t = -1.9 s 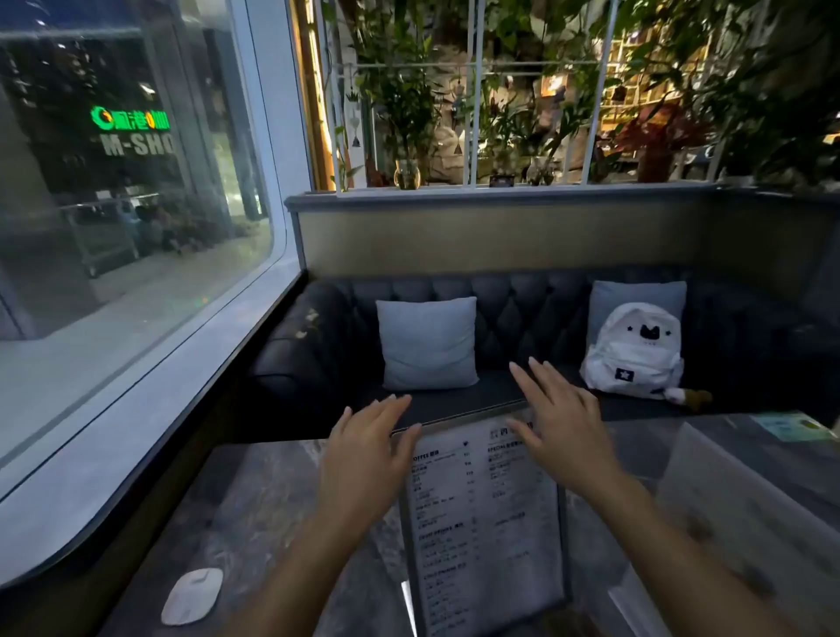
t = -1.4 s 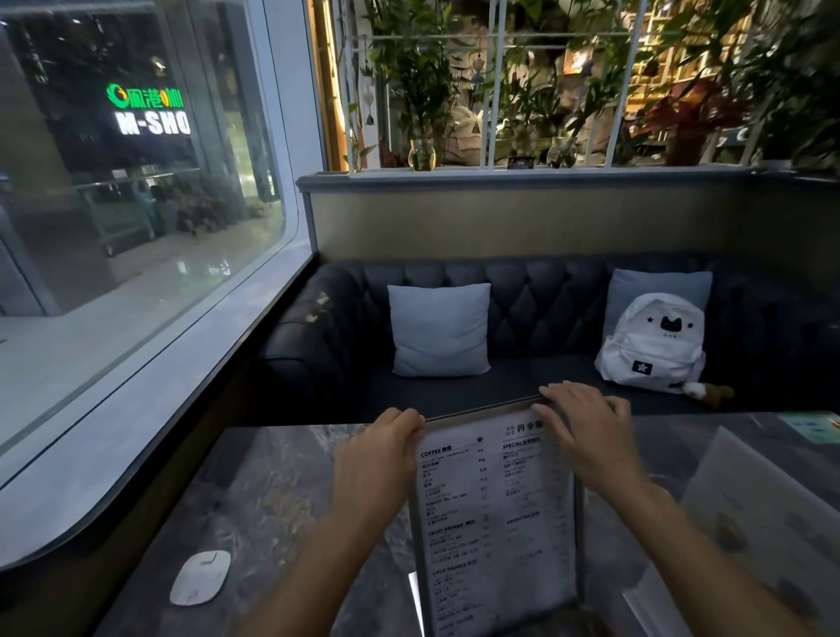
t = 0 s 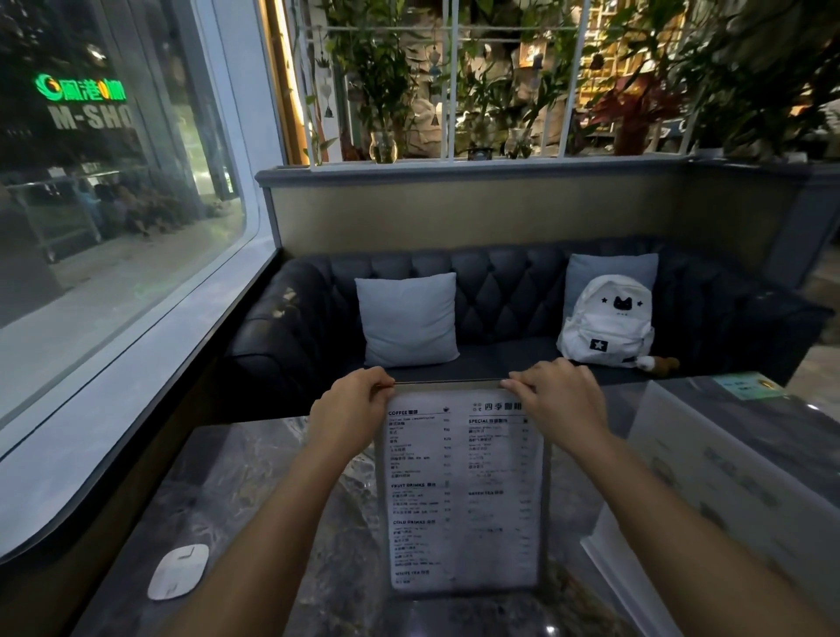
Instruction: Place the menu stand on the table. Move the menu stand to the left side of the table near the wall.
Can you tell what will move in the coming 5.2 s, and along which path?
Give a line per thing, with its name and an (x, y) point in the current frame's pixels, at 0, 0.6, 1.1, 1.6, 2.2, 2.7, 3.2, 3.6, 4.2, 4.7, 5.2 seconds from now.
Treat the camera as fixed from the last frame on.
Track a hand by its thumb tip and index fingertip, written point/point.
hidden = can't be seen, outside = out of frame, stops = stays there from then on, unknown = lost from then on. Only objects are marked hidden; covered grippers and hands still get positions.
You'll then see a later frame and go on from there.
clear acrylic menu stand with drink pictures: (715, 519) (715, 519) (746, 574) (730, 550) (713, 539) (699, 530) (691, 529) stops
left hand: (393, 383)/(395, 383) (658, 397)/(660, 385) (703, 418)/(723, 418) (691, 448)/(707, 440) (626, 413)/(635, 409) (632, 444)/(644, 432) (627, 429)/(636, 434) (476, 371)/(478, 368) (390, 385)/(385, 366) (388, 420)/(395, 423) (380, 475)/(386, 468)
right hand: (505, 370)/(507, 368) (702, 416)/(705, 421) (828, 493)/(828, 515) (831, 467)/(821, 473) outside outside/(836, 417) outside/(839, 405) (707, 363)/(710, 352) (516, 381)/(523, 362) (527, 396)/(537, 400) (544, 469)/(539, 469)

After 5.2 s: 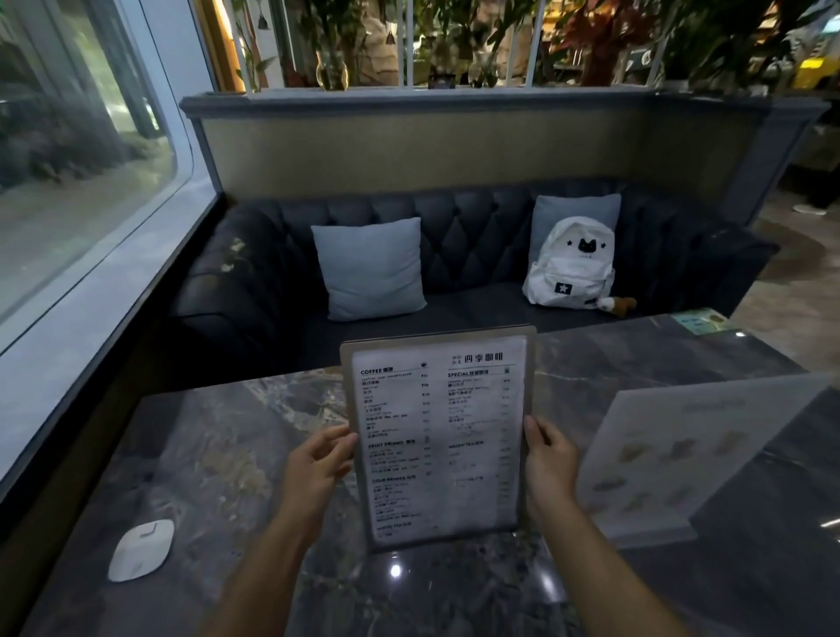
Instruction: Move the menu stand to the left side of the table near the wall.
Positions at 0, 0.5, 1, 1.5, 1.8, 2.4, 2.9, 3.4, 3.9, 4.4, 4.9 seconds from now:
gray-framed text menu stand: (441, 437) (431, 443) (370, 481) (241, 557) outside outside outside outside outside outside outside
left hand: (355, 437)/(361, 430) (347, 452)/(354, 445) (269, 503)/(279, 495) outside/(94, 634) outside outside outside outside outside outside outside
right hand: (524, 417)/(518, 417) (515, 420)/(509, 414) (460, 453)/(458, 444) (341, 494)/(337, 481) (197, 555)/(185, 551) outside outside outside outside outside outside

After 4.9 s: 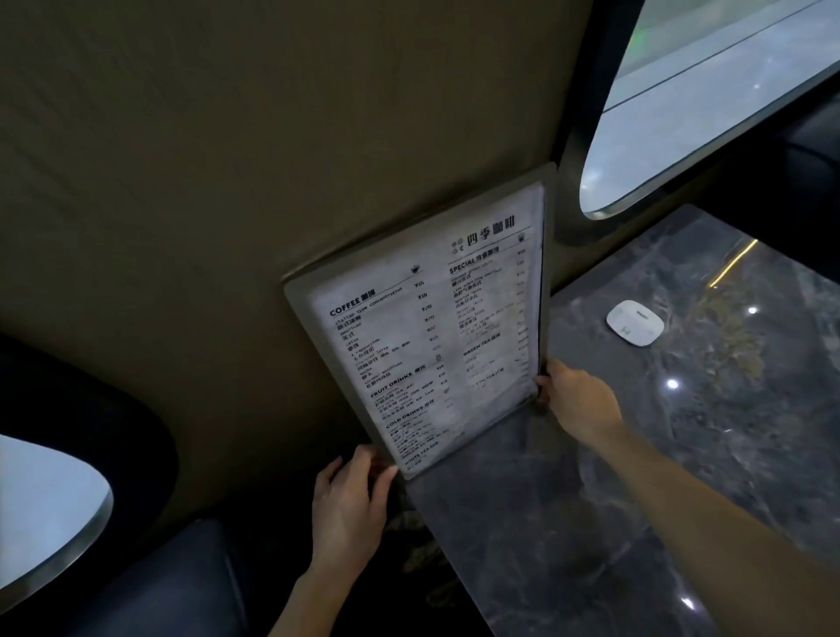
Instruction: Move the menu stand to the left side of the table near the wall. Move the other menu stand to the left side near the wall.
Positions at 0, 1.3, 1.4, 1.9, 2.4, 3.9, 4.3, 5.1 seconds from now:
gray-framed text menu stand: (433, 334) (408, 332) stops
clear acrylic menu stand with drink pictures: hidden hidden hidden hidden hidden outside outside (703, 250)
left hand: (389, 466)/(382, 462) (401, 475)/(380, 477) (423, 490)/(404, 495) (725, 536)/(700, 495) outside outside (812, 345)/(820, 345) (582, 275)/(584, 294)
right hand: (540, 374)/(550, 374) (555, 394)/(565, 392) (572, 411)/(581, 413) (824, 544)/outside outside outside outside (739, 245)/(763, 247)

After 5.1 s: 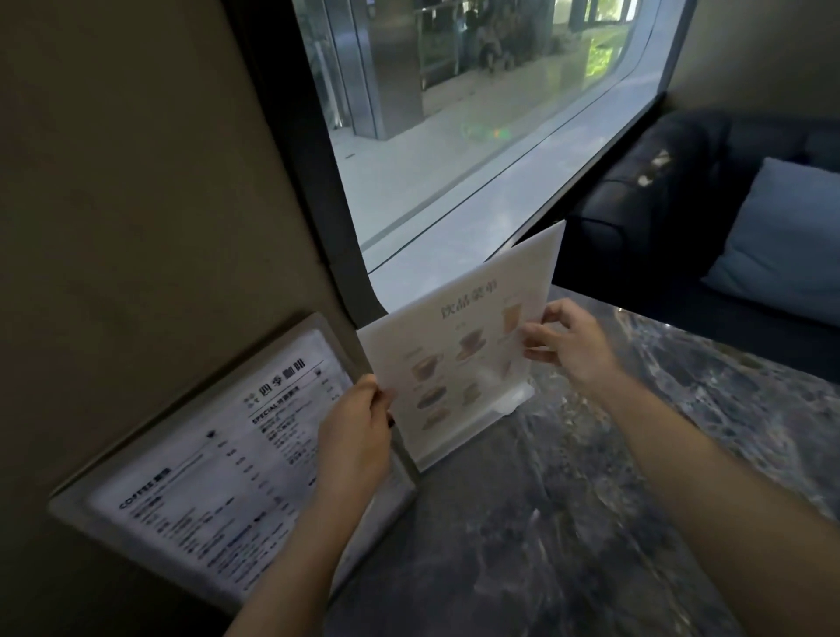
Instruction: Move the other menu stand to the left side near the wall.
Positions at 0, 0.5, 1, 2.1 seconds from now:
clear acrylic menu stand with drink pictures: (467, 348) (438, 340) (422, 331) (422, 325)
left hand: (389, 388)/(396, 403) (383, 375)/(388, 388) (371, 368)/(381, 380) (372, 358)/(370, 344)
right hand: (520, 325)/(534, 325) (479, 298)/(492, 291) (460, 289)/(472, 281) (464, 291)/(472, 281)

